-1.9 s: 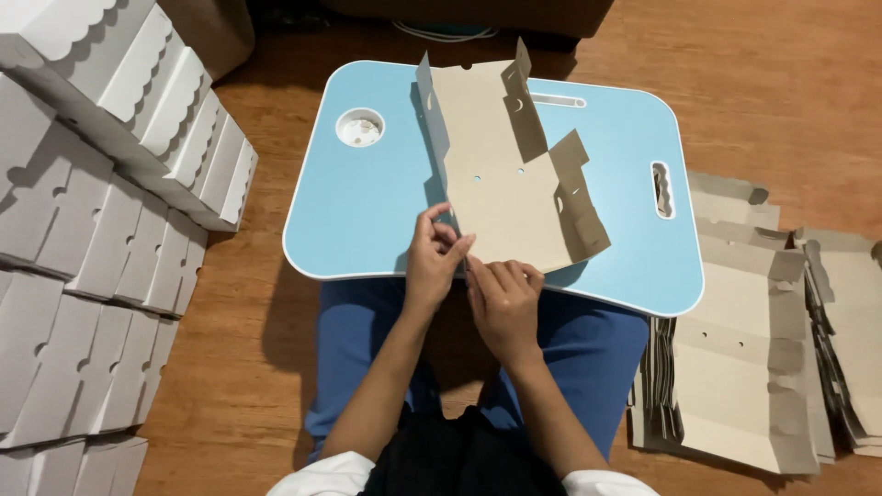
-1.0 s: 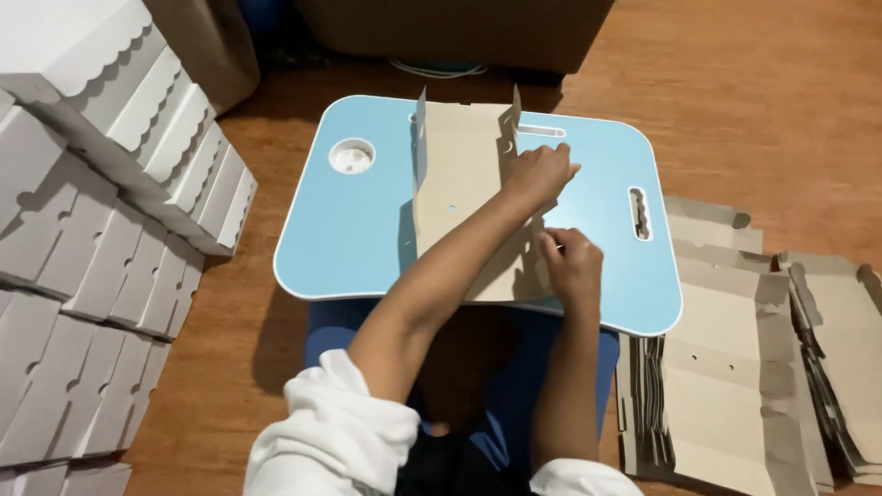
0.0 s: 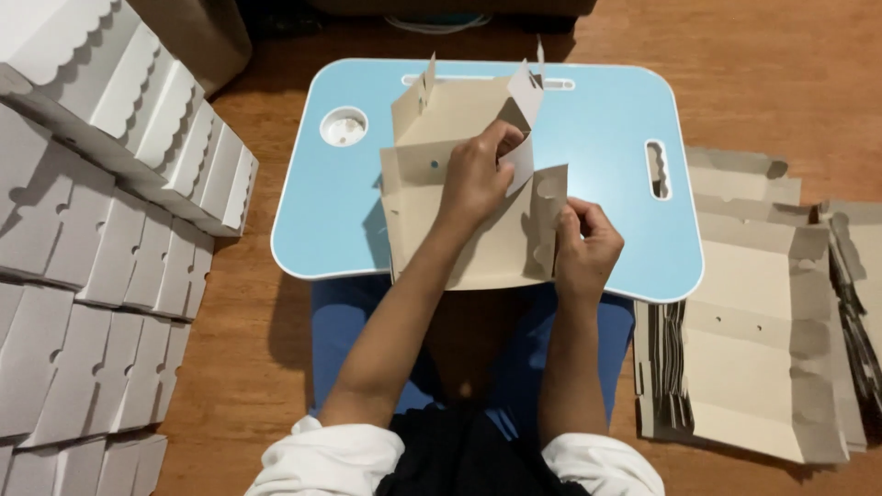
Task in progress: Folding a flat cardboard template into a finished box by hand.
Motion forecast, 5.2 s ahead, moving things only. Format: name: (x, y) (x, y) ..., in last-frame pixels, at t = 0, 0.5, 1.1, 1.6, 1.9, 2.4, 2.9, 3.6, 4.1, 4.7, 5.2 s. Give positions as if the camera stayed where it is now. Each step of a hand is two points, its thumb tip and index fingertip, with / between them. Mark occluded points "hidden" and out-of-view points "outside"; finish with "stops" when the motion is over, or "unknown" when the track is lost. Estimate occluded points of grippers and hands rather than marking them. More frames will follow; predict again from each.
white and brown folding cardboard box: (469, 172) (458, 211) (459, 218) (460, 211) (459, 203) (508, 193) (514, 174) (518, 181) stops
left hand: (505, 166)/(518, 138) (504, 213)/(520, 184) (521, 233)/(526, 203) (532, 244)/(534, 197) (523, 245)/(542, 180) (433, 184)/(418, 183) (451, 191)/(443, 174) (464, 207)/(458, 194) (455, 220)/(453, 202) (463, 221)/(462, 201) (459, 222)/(467, 206)
right hand: (566, 211)/(560, 200) (558, 216)/(569, 193) (556, 204)/(565, 196) (543, 203)/(552, 202) (532, 215)/(540, 195) (580, 207)/(585, 191) (473, 257)/(458, 234) (477, 223)/(477, 213) (486, 221)/(473, 198) (500, 222)/(490, 194) (496, 220)/(484, 191)

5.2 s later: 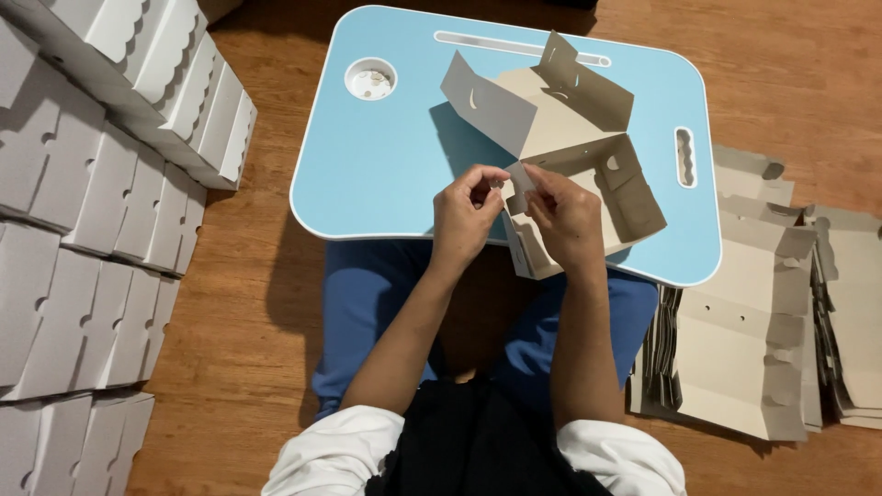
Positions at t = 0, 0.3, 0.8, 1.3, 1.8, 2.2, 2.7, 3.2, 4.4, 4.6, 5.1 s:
white and brown folding cardboard box: (566, 157) (567, 157) (564, 158) (564, 157) (560, 156) (556, 169) (551, 174) (544, 151) (518, 164) (518, 166) (520, 154)
left hand: (496, 195)/(507, 179) (496, 193)/(507, 178) (495, 194)/(509, 180) (499, 193)/(512, 184) (496, 187)/(494, 161) (493, 183)/(484, 166) (457, 135)/(445, 127) (503, 139)/(497, 95) (606, 197)/(588, 199) (579, 187)/(577, 181) (590, 188)/(589, 200)
right hand: (534, 195)/(527, 164) (532, 193)/(525, 162) (532, 195)/(526, 165) (527, 193)/(519, 173) (510, 188)/(508, 173) (501, 212)/(496, 162) (700, 148)/(703, 126) (617, 185)/(652, 129) (583, 199)/(622, 151) (610, 191)/(633, 157) (601, 208)/(610, 201)

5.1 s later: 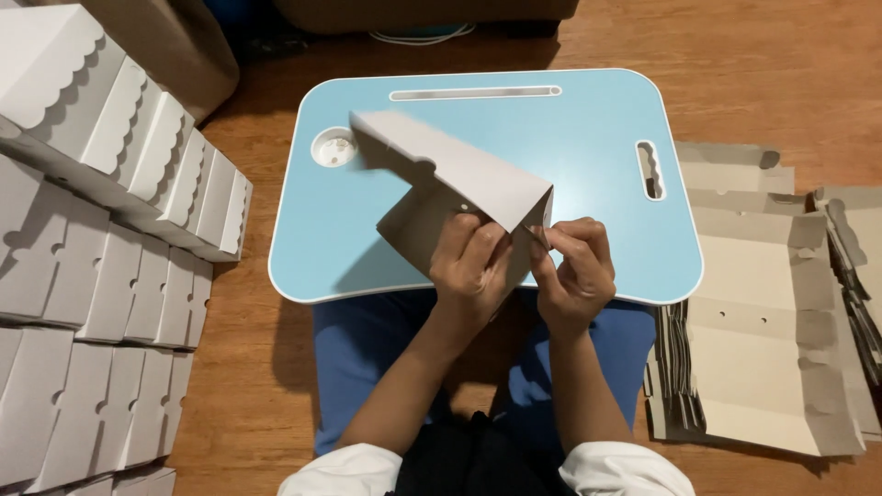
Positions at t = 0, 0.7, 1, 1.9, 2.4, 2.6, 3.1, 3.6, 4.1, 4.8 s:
white and brown folding cardboard box: (458, 193) (468, 181) (468, 181) (465, 197) (533, 217) (527, 227) (570, 250) (571, 244) (572, 213) (568, 204)
left hand: (507, 220)/(508, 232) (512, 230)/(527, 218) (515, 230)/(532, 215) (529, 255)/(542, 226) (442, 216)/(393, 158) (464, 212)/(421, 142) (526, 267)/(492, 198) (512, 271)/(511, 262) (510, 255)/(505, 269) (503, 239)/(497, 253)
right hand: (531, 235)/(537, 228) (543, 229)/(546, 224) (546, 228)/(546, 222) (530, 250)/(550, 224) (625, 223)/(654, 201) (622, 214)/(639, 194) (507, 282)/(532, 275) (535, 257)/(538, 258) (530, 254)/(537, 256) (525, 248)/(526, 255)

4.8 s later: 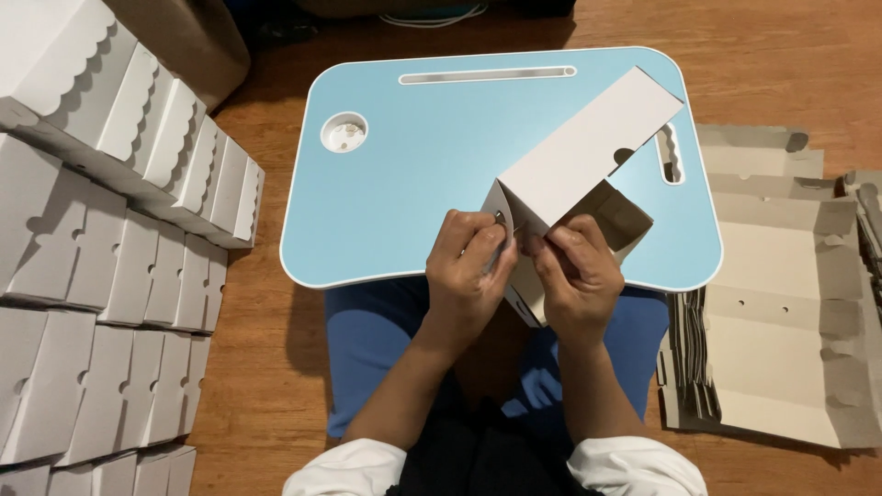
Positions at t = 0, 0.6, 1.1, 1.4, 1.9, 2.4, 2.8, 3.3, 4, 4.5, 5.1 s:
white and brown folding cardboard box: (579, 190) (576, 180) (577, 177) (572, 175) (569, 189) (540, 199) (522, 196) (515, 181) (497, 219) (505, 227) (486, 197)
left hand: (510, 225)/(503, 240) (511, 219)/(505, 234) (512, 226)/(504, 222) (515, 226)/(506, 220) (509, 213)/(457, 144) (438, 182)/(434, 126) (419, 157)/(415, 110) (423, 176)/(432, 156) (416, 198)/(420, 167) (376, 198)/(374, 156) (460, 253)/(460, 210)
right hand: (533, 235)/(534, 242) (528, 226)/(530, 230) (529, 221)/(529, 219) (515, 233)/(515, 217) (519, 242)/(509, 214) (681, 207)/(726, 166) (571, 211)/(580, 183) (582, 172)/(569, 177) (558, 212)/(570, 162) (563, 206)/(565, 158) (530, 220)/(527, 183)

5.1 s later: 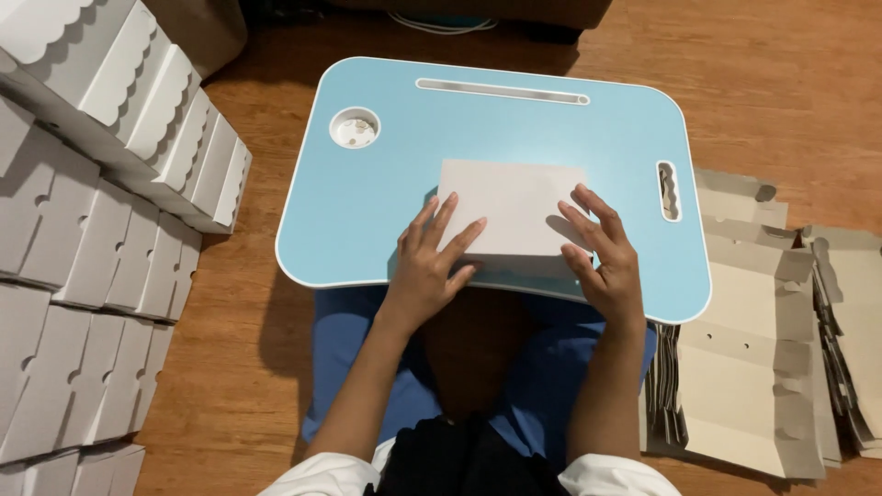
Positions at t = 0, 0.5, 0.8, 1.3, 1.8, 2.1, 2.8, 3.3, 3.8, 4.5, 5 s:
white and brown folding cardboard box: (513, 215) (522, 214) (503, 201) (492, 188) (497, 188) (502, 187) (498, 182) (500, 184) (498, 183) (497, 189) (486, 183)
left hand: (475, 266)/(483, 224) (510, 260)/(553, 231) (548, 240)/(595, 226) (565, 224)/(593, 203) (576, 218)/(599, 187) (586, 217)/(599, 180) (592, 210)/(596, 169) (593, 210)/(596, 171) (579, 219)/(595, 187) (546, 231)/(582, 209) (430, 193)/(396, 159)
right hand: (560, 243)/(559, 206) (558, 278)/(604, 188) (566, 267)/(586, 197) (558, 234)/(563, 234) (573, 224)/(578, 220) (576, 227)/(584, 208) (569, 225)/(585, 204) (569, 224)/(581, 206) (571, 219)/(576, 214) (621, 218)/(615, 204) (599, 202)/(598, 178)

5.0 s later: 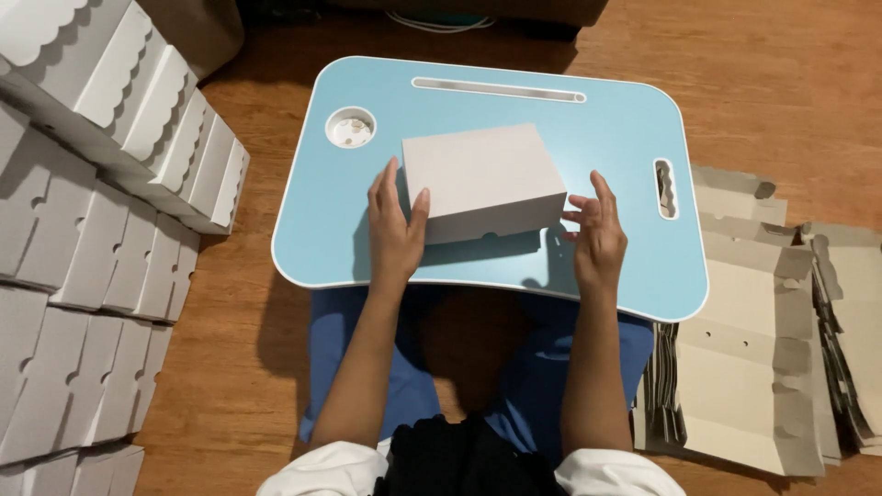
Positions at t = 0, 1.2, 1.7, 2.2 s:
left hand: (426, 193)/(392, 159) (439, 230)/(424, 192) (435, 214)/(424, 170) (481, 185)/(474, 147)
right hand: (595, 200)/(594, 177) (382, 214)/(377, 171) (505, 166)/(515, 131) (522, 159)/(519, 130)

